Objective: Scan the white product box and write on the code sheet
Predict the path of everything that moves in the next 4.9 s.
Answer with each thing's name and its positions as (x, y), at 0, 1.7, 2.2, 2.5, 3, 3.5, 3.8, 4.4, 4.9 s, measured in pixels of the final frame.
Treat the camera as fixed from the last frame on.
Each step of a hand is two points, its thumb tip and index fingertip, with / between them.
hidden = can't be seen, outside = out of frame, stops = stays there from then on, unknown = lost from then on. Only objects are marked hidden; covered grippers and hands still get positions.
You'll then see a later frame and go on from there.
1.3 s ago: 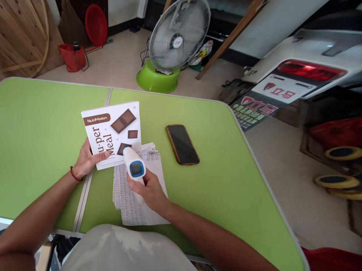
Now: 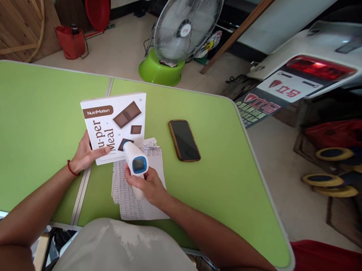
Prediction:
white NutriMotion product box: (114, 127) (87, 103) (90, 104) (93, 105) stops
white and blue handheld scanner: (136, 162) (152, 145) (157, 144) stops
black pen: hidden (145, 175) (146, 176) (148, 175) (164, 168) (172, 171) (169, 171) (167, 170) (165, 171)
left hand: (111, 149)/(104, 133) (99, 135)/(78, 114) unknown
right hand: (126, 177)/(131, 177) (149, 153)/(154, 148) (142, 164)/(143, 161) (146, 162)/(135, 157) (144, 156)/(137, 155) (145, 159)/(146, 161) stops

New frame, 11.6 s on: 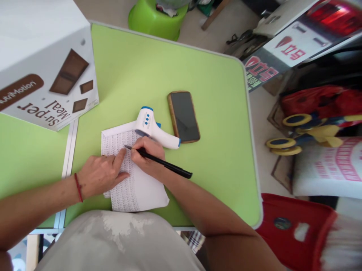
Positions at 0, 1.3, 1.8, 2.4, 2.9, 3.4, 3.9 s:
white NutriMotion product box: (45, 65) (45, 65) (45, 65) (55, 81) (95, 102) (100, 105) (99, 105)
white and blue handheld scanner: (152, 127) (152, 127) (144, 127) (142, 143) (127, 156) stops
black pen: (158, 161) (137, 171) (142, 199) stops
left hand: (124, 173)/(121, 151) (127, 176)/(119, 167) (57, 110)/outside (70, 118)/(49, 94) (91, 133)/(80, 114) (93, 135)/(82, 114) (93, 136)/(83, 115)
right hand: (134, 149)/(137, 155) (131, 154)/(121, 151) (147, 139)/(147, 122) (132, 159)/(131, 147) (118, 174)/(116, 165) (117, 171)/(116, 163) (116, 171)/(117, 166)

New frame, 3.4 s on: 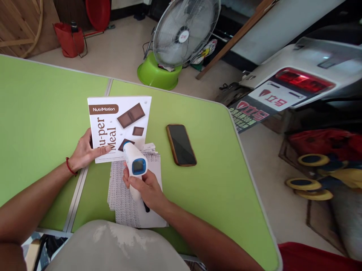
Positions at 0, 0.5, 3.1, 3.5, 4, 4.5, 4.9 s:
white NutriMotion product box: (119, 128) (119, 128) (89, 104) stops
white and blue handheld scanner: (135, 163) (135, 163) (156, 148) stops
black pen: (146, 206) (146, 206) (142, 186) (150, 173) (165, 174) (165, 175) (163, 176)
left hand: (111, 148)/(104, 133) (112, 148)/(105, 133) (93, 140)/(45, 103) (122, 177)/(128, 166) stops
right hand: (127, 178)/(126, 173) (126, 178)/(127, 176) (135, 174)/(137, 170) (145, 163)/(142, 151) (143, 164)/(139, 163) (141, 165)/(141, 168) (141, 166)/(140, 169)

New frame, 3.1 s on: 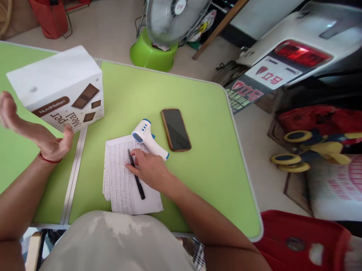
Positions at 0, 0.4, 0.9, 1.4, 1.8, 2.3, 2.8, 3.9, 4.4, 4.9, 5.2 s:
black pen: (136, 175) (142, 162) (158, 161) (158, 163) (156, 163) (157, 163) (159, 162) (157, 164) (158, 163) (158, 165) (161, 163)
left hand: (80, 132)/(17, 92) (115, 168)/(121, 156) stops
right hand: (129, 164)/(131, 159) (137, 153)/(134, 140) (136, 154)/(132, 153) (134, 155)/(134, 158) (134, 156)/(133, 159) (134, 155)/(134, 159) stops

